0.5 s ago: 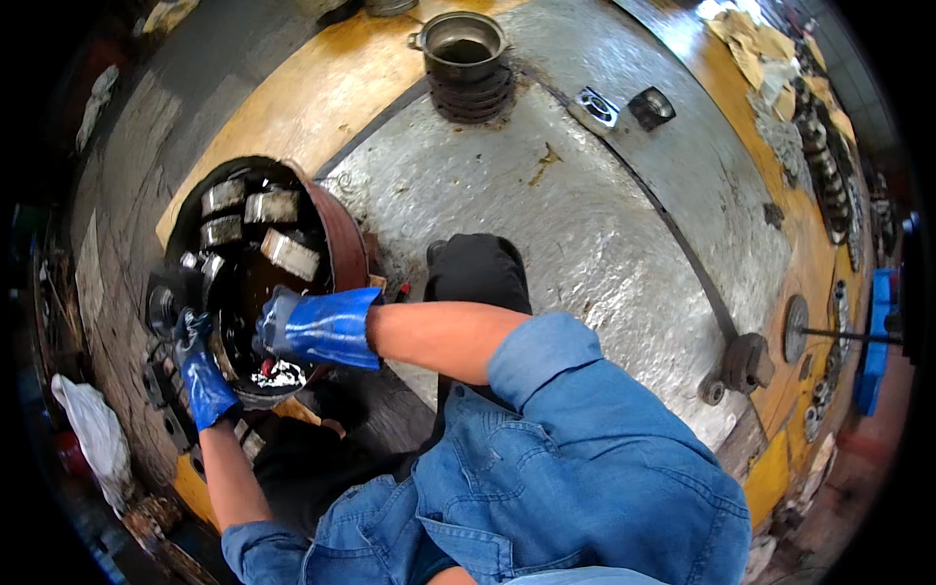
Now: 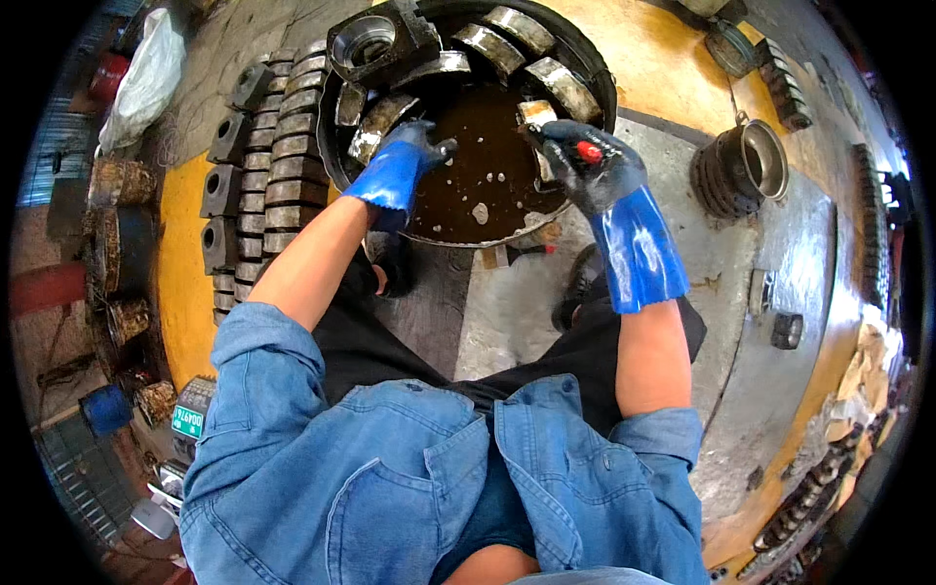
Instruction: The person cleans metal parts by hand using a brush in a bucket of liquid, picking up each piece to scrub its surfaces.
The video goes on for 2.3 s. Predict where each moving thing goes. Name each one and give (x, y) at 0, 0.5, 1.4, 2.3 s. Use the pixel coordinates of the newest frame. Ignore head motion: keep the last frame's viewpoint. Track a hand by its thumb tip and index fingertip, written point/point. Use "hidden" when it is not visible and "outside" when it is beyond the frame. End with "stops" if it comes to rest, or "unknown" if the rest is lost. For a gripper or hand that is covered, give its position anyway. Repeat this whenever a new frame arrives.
red-handled scrub brush: (563, 145) (591, 106) (519, 97) (558, 135)
curved metal part with rust stain: (540, 132) (520, 122) (470, 138) (473, 141)
left hand: (453, 147)/(428, 128) (528, 161)/(532, 145) (462, 149)/(466, 146) (482, 159)/(455, 127)
right hand: (548, 152)/(550, 133) (591, 100)/(582, 95) (517, 107)/(522, 91) (549, 130)/(545, 121)

